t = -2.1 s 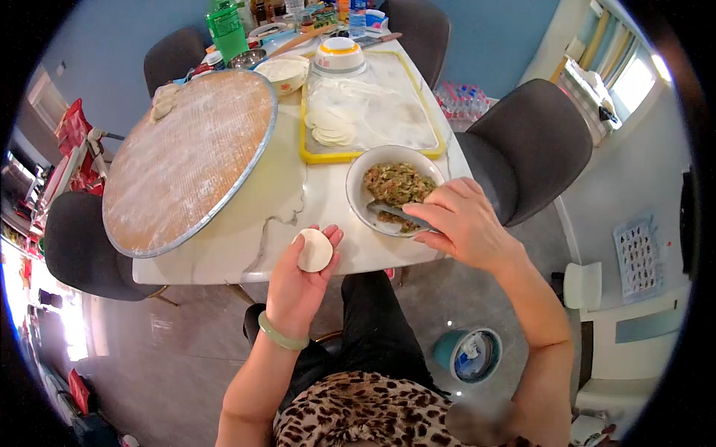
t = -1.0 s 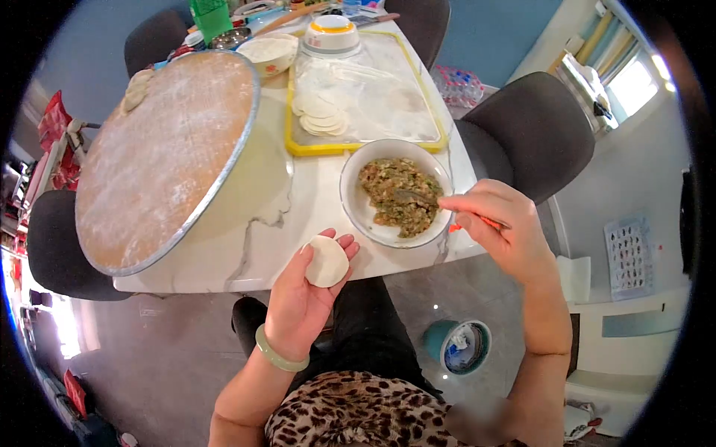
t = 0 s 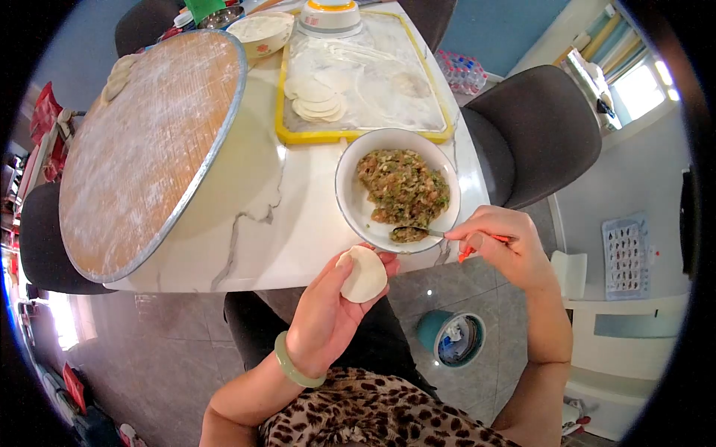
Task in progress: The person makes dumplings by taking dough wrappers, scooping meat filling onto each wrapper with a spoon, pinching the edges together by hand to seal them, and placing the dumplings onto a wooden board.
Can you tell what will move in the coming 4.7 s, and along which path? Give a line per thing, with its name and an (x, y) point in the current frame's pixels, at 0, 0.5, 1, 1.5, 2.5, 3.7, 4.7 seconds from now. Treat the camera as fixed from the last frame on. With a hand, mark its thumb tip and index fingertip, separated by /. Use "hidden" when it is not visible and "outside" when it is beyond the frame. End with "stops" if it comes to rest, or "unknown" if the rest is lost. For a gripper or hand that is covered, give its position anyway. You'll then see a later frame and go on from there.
metal spoon with red tassel: (441, 235) (447, 209) (402, 271) (373, 311) (377, 330) (386, 305) (431, 244)
round dumpling wrapper: (362, 275) (364, 280) (349, 289) (335, 303) (321, 305) (331, 311) (345, 326)
left hand: (340, 240)/(365, 228) (334, 242)/(365, 230) (296, 249)/(343, 239) (279, 269)/(322, 264) (259, 273)/(306, 258) (274, 270)/(321, 257) (286, 288)/(337, 272)
right hand: (463, 224)/(447, 221) (478, 178)/(451, 185) (430, 255)/(403, 250) (378, 329)/(372, 317) (383, 352)/(367, 351) (406, 302)/(384, 293) (359, 327)/(356, 328)

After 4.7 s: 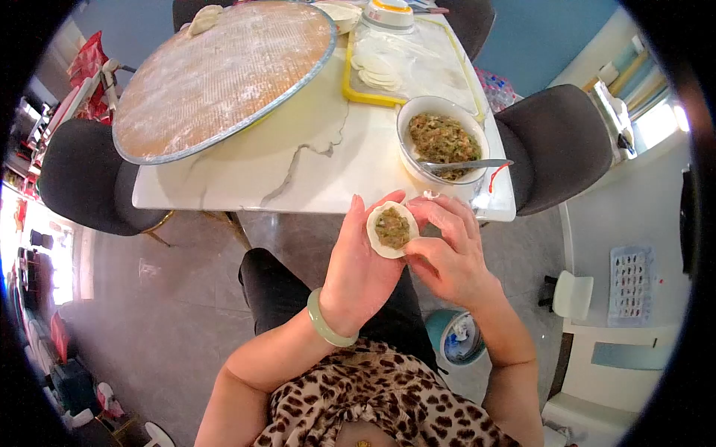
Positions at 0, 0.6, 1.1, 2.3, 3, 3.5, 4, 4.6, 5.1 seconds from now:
round dumpling wrapper: (392, 229) (399, 258) (387, 278) (359, 247) (357, 250) (350, 246) (351, 245) (352, 244) (337, 238)
left hand: (345, 184)/(391, 177) (367, 211)/(403, 215) (391, 293)/(403, 229) (353, 246)/(358, 205) (356, 246)/(366, 221) (351, 243)/(361, 234) (347, 241)/(356, 232) (339, 240)/(354, 238) (319, 228)/(327, 209)
right hand: (402, 239)/(404, 227) (411, 249)/(417, 240) (393, 262)/(403, 254) (351, 242)/(341, 191) (350, 247)/(331, 208) (336, 244)/(320, 209) (330, 243)/(307, 203) (325, 237)/(308, 215) (329, 246)/(313, 172)

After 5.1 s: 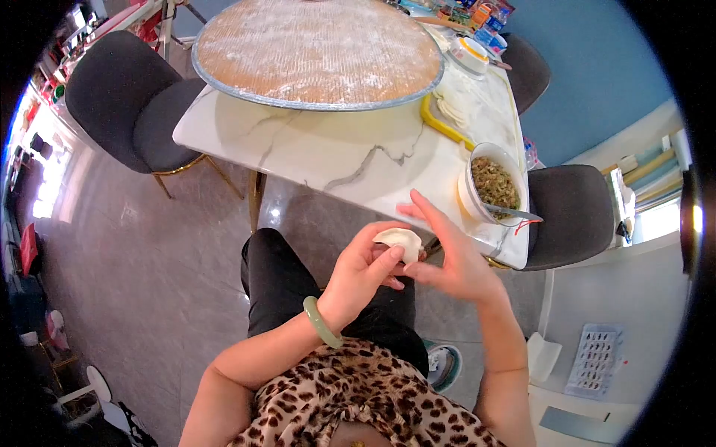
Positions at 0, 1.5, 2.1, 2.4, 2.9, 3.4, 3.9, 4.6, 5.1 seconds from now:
round dumpling wrapper: (399, 242) (388, 277) (397, 265) (402, 254) (394, 249) (390, 258) (384, 275) (382, 262) (312, 52)
left hand: (388, 228)/(394, 214) (410, 268)/(407, 241) (409, 257)/(411, 225) (422, 241)/(423, 221) (397, 209)/(408, 221) (389, 213)/(399, 229) (387, 230)/(391, 245) (385, 216)/(395, 224) (340, 27)/(334, 27)
right hand: (396, 248)/(405, 176) (406, 275)/(409, 226) (409, 257)/(412, 192) (451, 223)/(422, 177) (411, 211)/(385, 194) (412, 219)/(384, 210) (401, 236)/(378, 222) (398, 221)/(372, 201) (421, 179)/(413, 165)

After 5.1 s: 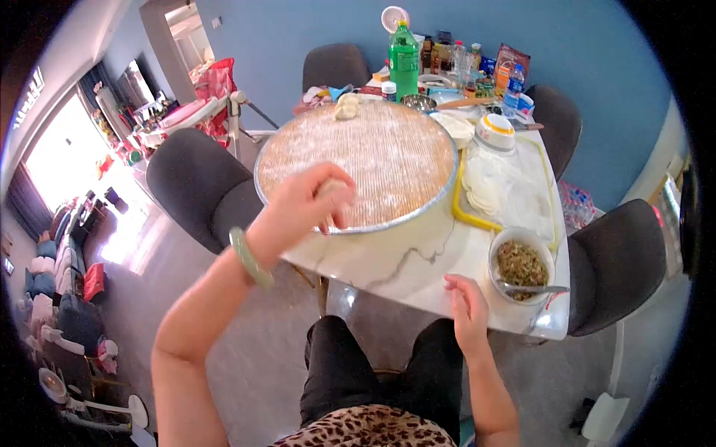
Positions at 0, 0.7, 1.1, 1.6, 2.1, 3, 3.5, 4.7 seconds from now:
round dumpling wrapper: (331, 190) (346, 115) (338, 116) stops
round dumpling wrapper: hidden hidden hidden (474, 166) (472, 183) (508, 173) (432, 264) (442, 298)
left hand: (340, 175)/(340, 171) (344, 103)/(339, 101) (331, 103)/(332, 99) (418, 208)/(432, 190) (432, 270)/(442, 267) (430, 235)/(443, 235) (403, 223)/(432, 223) (446, 260)/(457, 260)
right hand: (445, 275)/(438, 263) (439, 287)/(436, 277) (440, 287)/(437, 276) (519, 172)/(517, 165) (473, 167)/(483, 170) (512, 145)/(507, 150) (463, 217)/(456, 211) (551, 273)/(546, 261)

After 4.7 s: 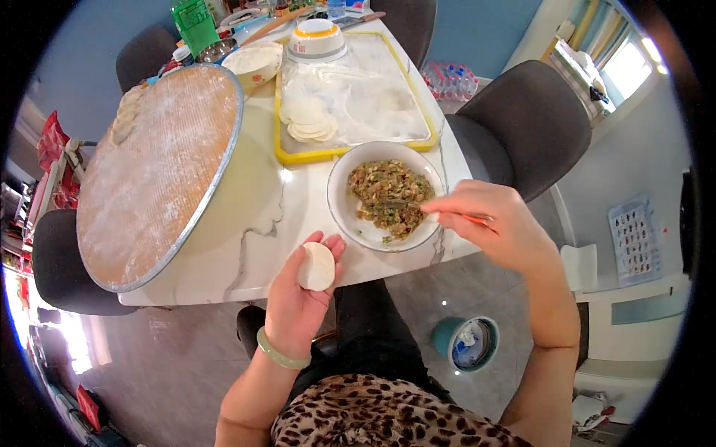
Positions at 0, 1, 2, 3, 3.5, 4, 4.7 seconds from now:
metal spoon with red tassel: (425, 207) (433, 223) (365, 308) (372, 319) (376, 316) (372, 309) (389, 295)
round dumpling wrapper: (315, 266) (362, 277) (332, 294) (333, 299) (326, 294) (321, 290) (316, 284)
left hand: (289, 231)/(308, 218) (337, 240)/(361, 231) (274, 267)/(315, 255) (275, 271)/(321, 253) (267, 268)/(311, 251) (267, 267)/(299, 247) (257, 262)/(295, 238)
right hand: (439, 199)/(424, 184) (446, 198)/(427, 201) (378, 326)/(361, 317) (385, 334)/(366, 326) (399, 324)/(381, 316) (390, 303)/(371, 293) (414, 293)/(394, 281)

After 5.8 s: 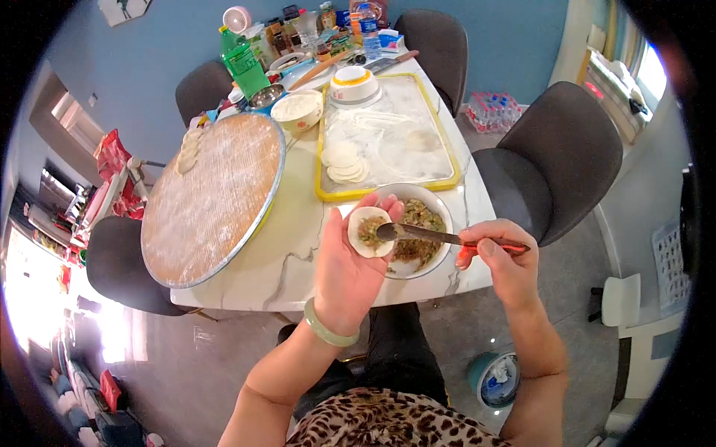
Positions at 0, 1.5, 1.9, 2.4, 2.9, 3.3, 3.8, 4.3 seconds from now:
metal spoon with red tassel: (445, 238) (335, 326) (340, 329) (336, 330) (383, 291) (435, 264) (403, 290) (403, 290)
round dumpling wrapper: (370, 231) (311, 303) (310, 299) (313, 301) (316, 300) (330, 315) (341, 337) (328, 360)
left hand: (324, 192)/(364, 179) (266, 276)/(289, 256) (266, 274)/(291, 254) (263, 275)/(294, 254) (268, 275)/(298, 254) (284, 284)/(318, 267) (295, 303)/(336, 289) (326, 369)/(341, 327)
right hand: (468, 229)/(454, 218) (345, 320)/(344, 317) (351, 332)/(352, 326) (340, 328)/(344, 327) (406, 283)/(402, 287) (436, 261)/(438, 236) (347, 341)/(342, 337) (338, 349)/(334, 343)

